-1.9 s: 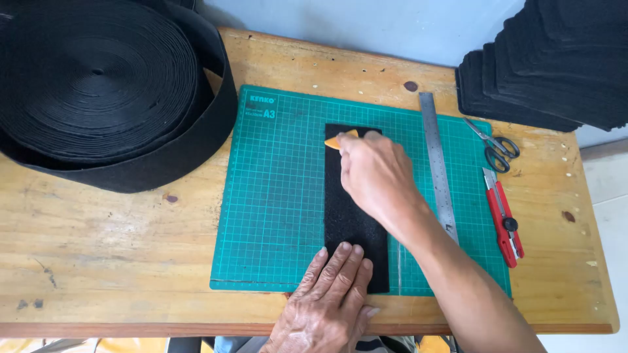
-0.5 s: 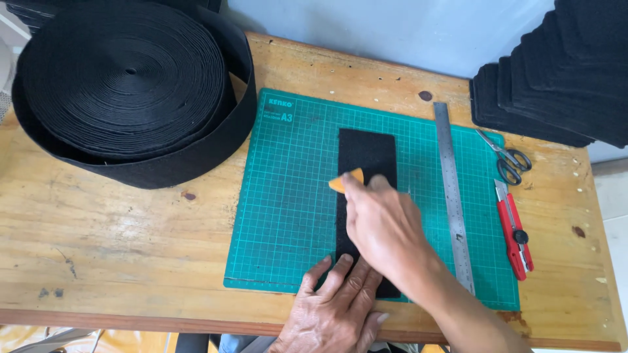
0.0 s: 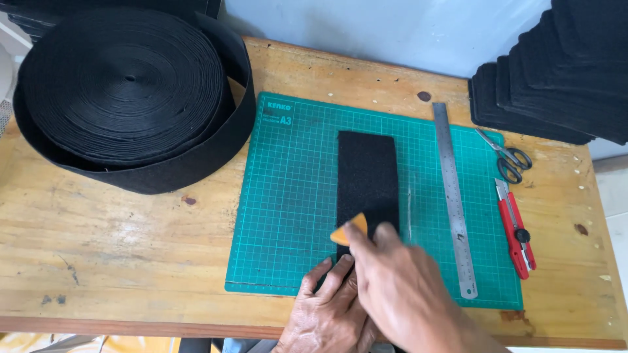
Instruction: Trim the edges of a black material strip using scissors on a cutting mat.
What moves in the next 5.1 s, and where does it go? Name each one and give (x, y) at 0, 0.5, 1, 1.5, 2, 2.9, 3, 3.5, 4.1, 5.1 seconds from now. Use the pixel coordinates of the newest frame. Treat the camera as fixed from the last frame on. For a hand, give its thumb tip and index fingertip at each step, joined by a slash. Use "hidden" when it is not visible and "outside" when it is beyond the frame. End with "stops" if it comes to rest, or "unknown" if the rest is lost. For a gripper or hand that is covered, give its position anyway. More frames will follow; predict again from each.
black material strip: (368, 208) (368, 208) (368, 208) (368, 208) (368, 208) (372, 211) (369, 211) (349, 206) (346, 167) (354, 154)
orange plastic scraper: (353, 232) (355, 126) (368, 192) (392, 233) (388, 115) (473, 151) (517, 138) (534, 161) (550, 185) (550, 185)
black-handled scissors: (504, 154) (504, 154) (504, 154) (504, 154) (504, 154) (504, 154) (504, 154) (504, 154) (507, 155) (500, 142)
left hand: (379, 311)/(377, 280) (385, 309)/(384, 267) (388, 308)/(384, 266) (387, 305)/(384, 264) (397, 313)/(385, 265) (462, 134)/(448, 150) (443, 154)/(429, 161) (401, 177)/(372, 141) (389, 127)/(392, 109) (394, 122)/(382, 113)
right hand: (356, 251)/(343, 230) (369, 132)/(364, 141) (369, 209)/(362, 181) (398, 252)/(385, 226) (398, 117)/(389, 110) (461, 159)/(480, 145) (500, 146)/(525, 135) (535, 163)/(547, 163) (519, 159)/(523, 159) (499, 161)/(515, 157)

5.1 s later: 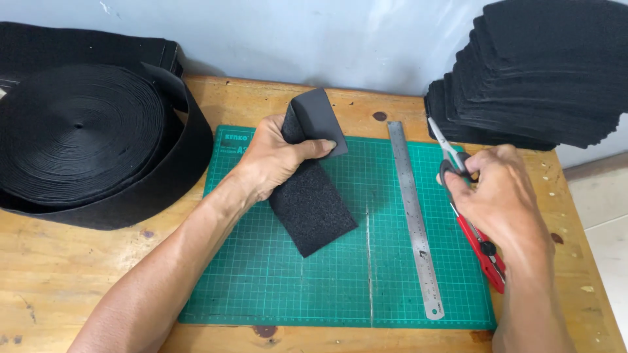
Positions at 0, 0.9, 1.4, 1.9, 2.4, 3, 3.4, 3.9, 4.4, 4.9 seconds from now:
black material strip: (306, 178) (313, 162) (316, 164) (316, 166) (320, 168) (320, 171) stops
black-handled scissors: (450, 157) (370, 181) (370, 181) (369, 181) (370, 180) (372, 179) stops
left hand: (332, 146)/(320, 139) (338, 138)/(331, 127) (340, 141)/(332, 131) (340, 143)/(333, 134) (340, 147)/(333, 139) (342, 150)/(335, 145) (348, 147)/(343, 144) (346, 138)/(341, 137) (345, 140)/(338, 140) (348, 145)/(342, 146)
right hand: (448, 176)/(466, 171) (362, 207)/(364, 212) (362, 207)/(364, 213) (361, 198)/(368, 215) (359, 197)/(369, 214) (359, 198)/(369, 212) (365, 199)/(372, 211) (369, 197)/(375, 212) (365, 199)/(374, 216) (364, 200)/(377, 214)

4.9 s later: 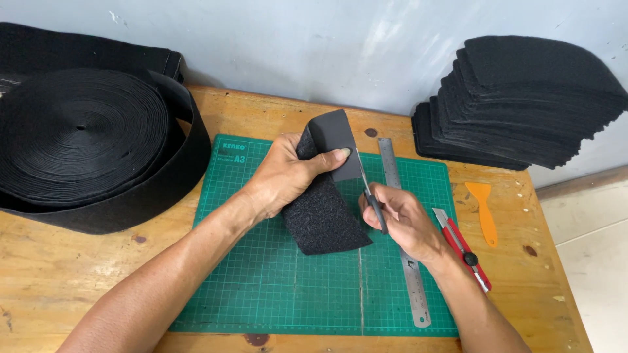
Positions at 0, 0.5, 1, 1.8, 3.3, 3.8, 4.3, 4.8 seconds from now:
black material strip: (319, 184) (320, 187) (320, 189) (321, 195) (320, 203) stops
left hand: (344, 157)/(339, 159) (345, 161)/(340, 163) (348, 161)/(342, 171) (355, 169)/(347, 177) (362, 185)/(351, 192) (363, 189)/(353, 194) (359, 184)/(351, 190) (357, 184)/(352, 190)

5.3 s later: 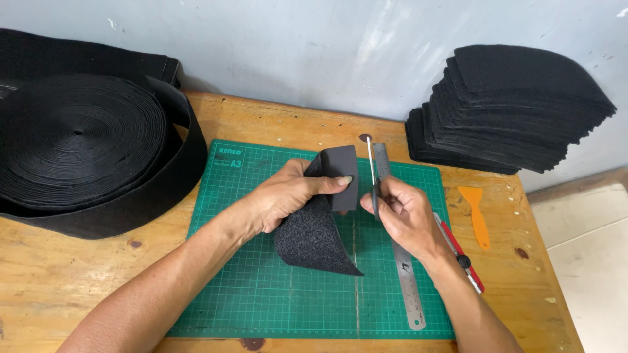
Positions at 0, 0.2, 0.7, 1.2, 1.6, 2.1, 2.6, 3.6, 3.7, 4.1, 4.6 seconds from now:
black material strip: (315, 206) (310, 197) (310, 189) (308, 189) (310, 191) (311, 194) (310, 195) (310, 196) stops
black-handled scissors: (374, 180) (369, 177) (370, 192) (362, 195) (362, 196) (362, 197) (361, 197) (364, 194) stops
left hand: (353, 185)/(344, 191) (343, 172)/(335, 176) (336, 160)/(327, 153) (334, 162)/(325, 155) (337, 165)/(327, 159) (338, 169)/(328, 164) (336, 167)/(327, 164) (335, 171)/(329, 167) (338, 168)/(333, 167) (342, 170)/(336, 174) (343, 173)/(336, 179)
right hand: (361, 198)/(370, 208) (367, 200)/(384, 191) (362, 205)/(370, 217) (355, 212)/(370, 228) (352, 213)/(368, 229) (349, 211)/(368, 229) (348, 213)/(367, 230) (350, 209)/(367, 227) stops

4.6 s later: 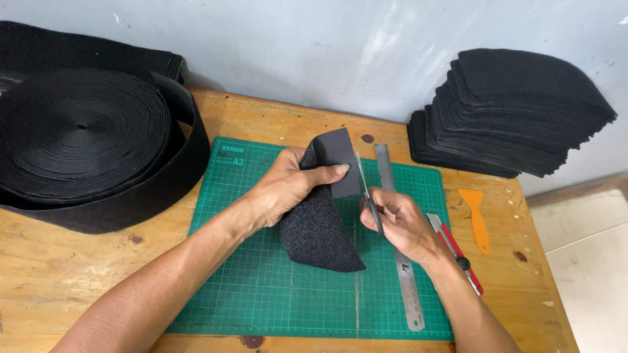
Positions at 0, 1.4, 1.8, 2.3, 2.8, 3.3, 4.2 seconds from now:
black material strip: (316, 198) (319, 211) (314, 239) (309, 227) (296, 222) (337, 177) (313, 113)
black-handled scissors: (368, 194) (368, 196) (374, 176) (363, 190) (377, 174) (383, 173) (375, 187)
left hand: (347, 172)/(340, 178) (358, 193)/(350, 195) (361, 227)/(354, 215) (351, 183)/(343, 183) (320, 206)/(325, 197) (344, 145)/(346, 142) (331, 155)/(325, 132)
right hand: (356, 209)/(370, 225) (347, 208)/(360, 221) (372, 204)/(383, 196) (366, 214)/(376, 191) (375, 194)/(391, 182) (367, 195)/(385, 179) (372, 203)/(364, 214)

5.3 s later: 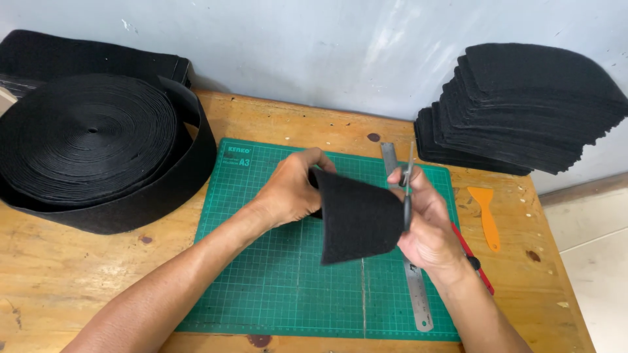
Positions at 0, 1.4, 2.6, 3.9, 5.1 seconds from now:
black material strip: (353, 216) (326, 127) (333, 132) stops
black-handled scissors: (408, 183) (375, 192) stops
left hand: (337, 208)/(335, 178) (335, 149)/(329, 92) (340, 155)/(332, 99) (340, 154)/(331, 99) (336, 153)/(330, 106)
right hand: (393, 214)/(395, 184) (369, 212)/(365, 220) (366, 213)/(372, 227) (366, 214)/(376, 230) (361, 215)/(372, 229)

